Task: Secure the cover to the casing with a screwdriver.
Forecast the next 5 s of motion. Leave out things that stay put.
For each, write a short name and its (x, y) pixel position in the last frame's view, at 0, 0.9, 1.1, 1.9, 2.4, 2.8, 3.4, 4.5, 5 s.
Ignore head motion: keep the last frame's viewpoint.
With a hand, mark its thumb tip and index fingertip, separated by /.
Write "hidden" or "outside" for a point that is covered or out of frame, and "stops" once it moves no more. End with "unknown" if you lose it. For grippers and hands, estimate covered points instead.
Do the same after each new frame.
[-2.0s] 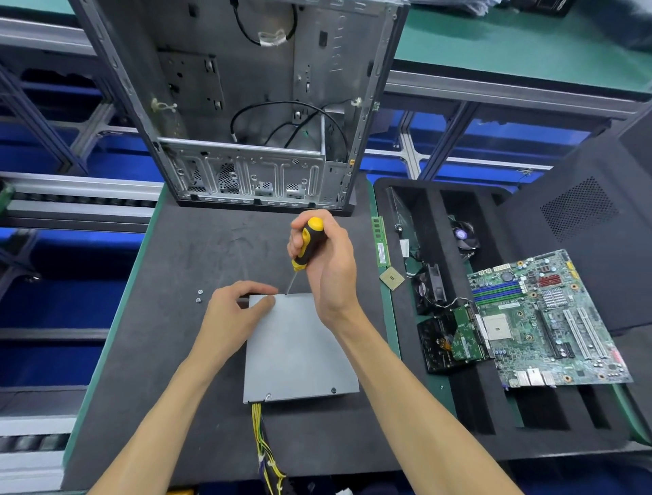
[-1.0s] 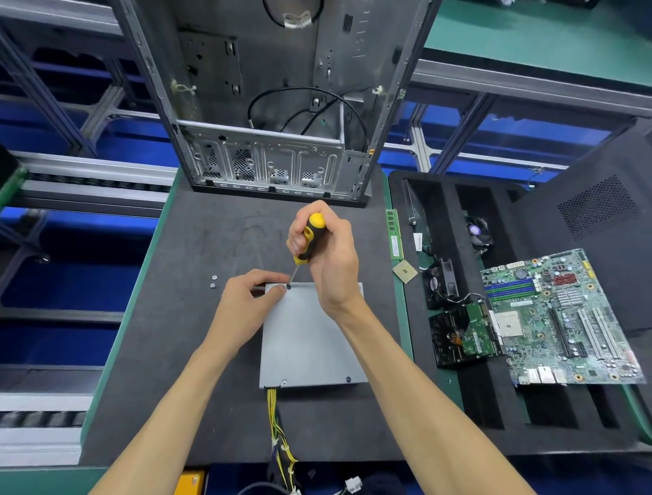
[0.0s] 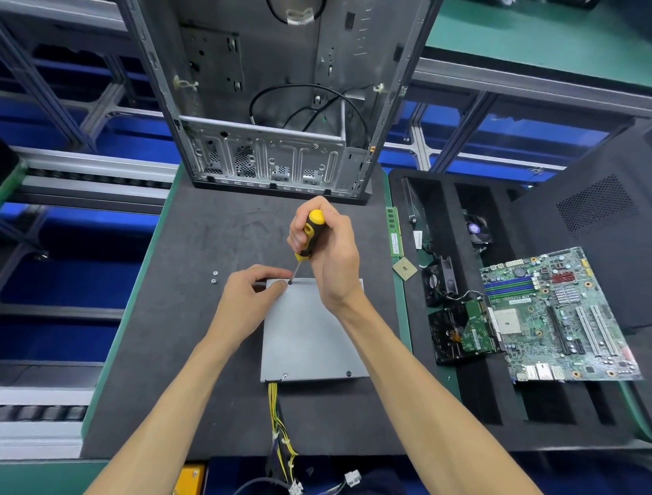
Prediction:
yellow and black screwdriver: (307, 243) (291, 240) (281, 245) (287, 247) (288, 247) (302, 247) (292, 243) (296, 253) (296, 261)
right hand: (315, 212)/(296, 229) (295, 208)/(268, 211) (266, 226)/(278, 219) (269, 232)/(293, 225) (289, 223)/(267, 225) (284, 221)/(301, 224) (288, 223)/(274, 218) (299, 247)/(304, 239) (283, 240)/(296, 234)

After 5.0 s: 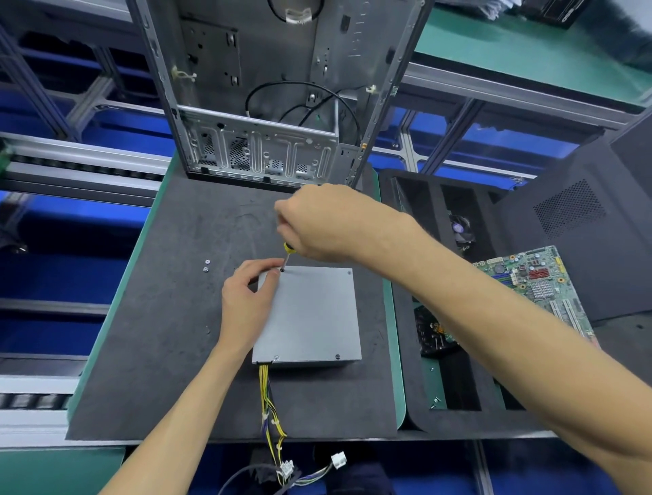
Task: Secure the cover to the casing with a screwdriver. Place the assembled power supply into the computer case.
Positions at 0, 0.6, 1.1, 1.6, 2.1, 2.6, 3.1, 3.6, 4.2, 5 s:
yellow and black screwdriver: (290, 245) (292, 245) (300, 245) (309, 244) (317, 244) (390, 328) (439, 386) hidden hidden hidden
gray power supply with cables: (307, 314) (307, 315) (307, 314) (307, 314) (307, 315) (309, 316) (309, 316) (309, 316) (309, 316) (309, 291)
left hand: (274, 271)/(286, 261) (274, 271)/(286, 262) (274, 272)/(283, 274) (274, 271)/(285, 266) (273, 270)/(284, 262) (359, 301)/(378, 288) (432, 387)/(424, 384) (445, 400)/(438, 394) (239, 305)/(230, 325) (272, 271)/(281, 261)
right hand: (278, 224)/(290, 220) (296, 238)/(312, 231) (285, 245)/(296, 241) (290, 238)/(304, 239) (323, 234)/(328, 260) (395, 343)/(396, 331) (450, 370)/(443, 361) (436, 390)/(432, 401) (357, 288)/(357, 281) (343, 262)/(341, 244)

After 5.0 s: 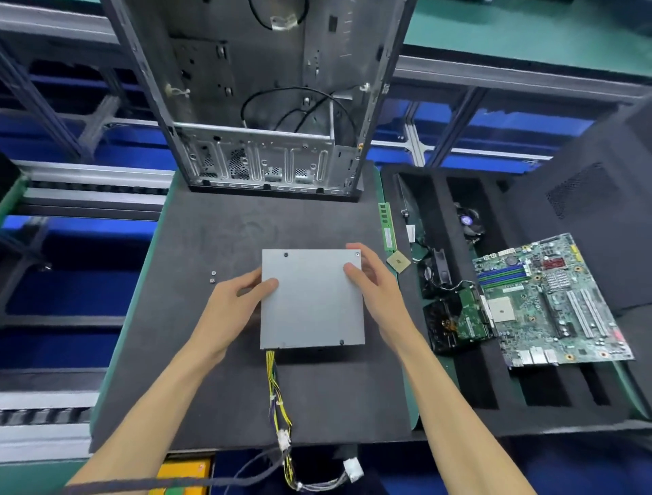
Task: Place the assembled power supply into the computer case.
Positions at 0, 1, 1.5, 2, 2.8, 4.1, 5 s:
gray power supply with cables: (312, 298) (310, 286) (304, 276) (302, 268) (300, 270) (301, 276) (304, 278)
left hand: (274, 280)/(283, 270) (283, 360)/(276, 378) (266, 311)/(277, 328) (269, 300)/(267, 308) (270, 354)/(258, 326) (259, 357)/(264, 347) (218, 333)/(230, 341)
right hand: (345, 266)/(342, 249) (343, 250)/(341, 252) (341, 248)/(345, 259) (344, 247)/(341, 246) (322, 244)/(333, 231) (306, 288)/(304, 296) (310, 400)/(306, 399)

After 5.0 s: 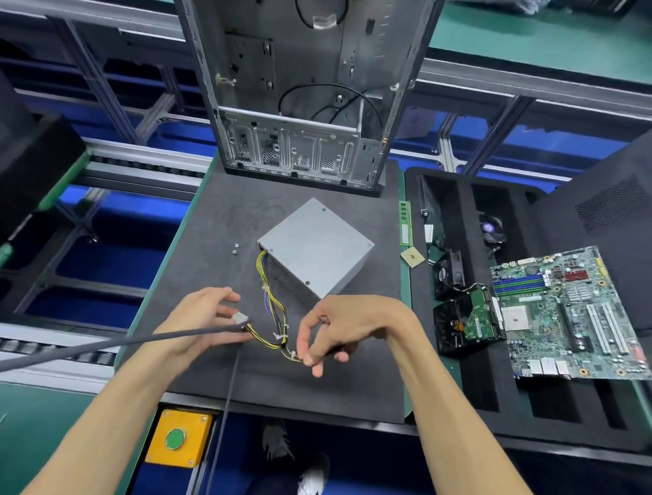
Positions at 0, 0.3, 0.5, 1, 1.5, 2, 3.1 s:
gray power supply with cables: (316, 249) (317, 248) (316, 247) (318, 248) (319, 251) (314, 252) (294, 189)
left hand: (233, 292)/(243, 302) (243, 292)/(249, 301) (241, 288)/(249, 297) (261, 408)/(266, 410) (302, 407)/(299, 431) (288, 310)/(285, 324) (264, 183)/(269, 179)
right hand: (308, 360)/(304, 357) (306, 358)/(264, 335) (312, 348)/(276, 344) (307, 337)/(285, 340) (305, 339)/(304, 349) (330, 230)/(332, 217) (317, 189)/(320, 188)

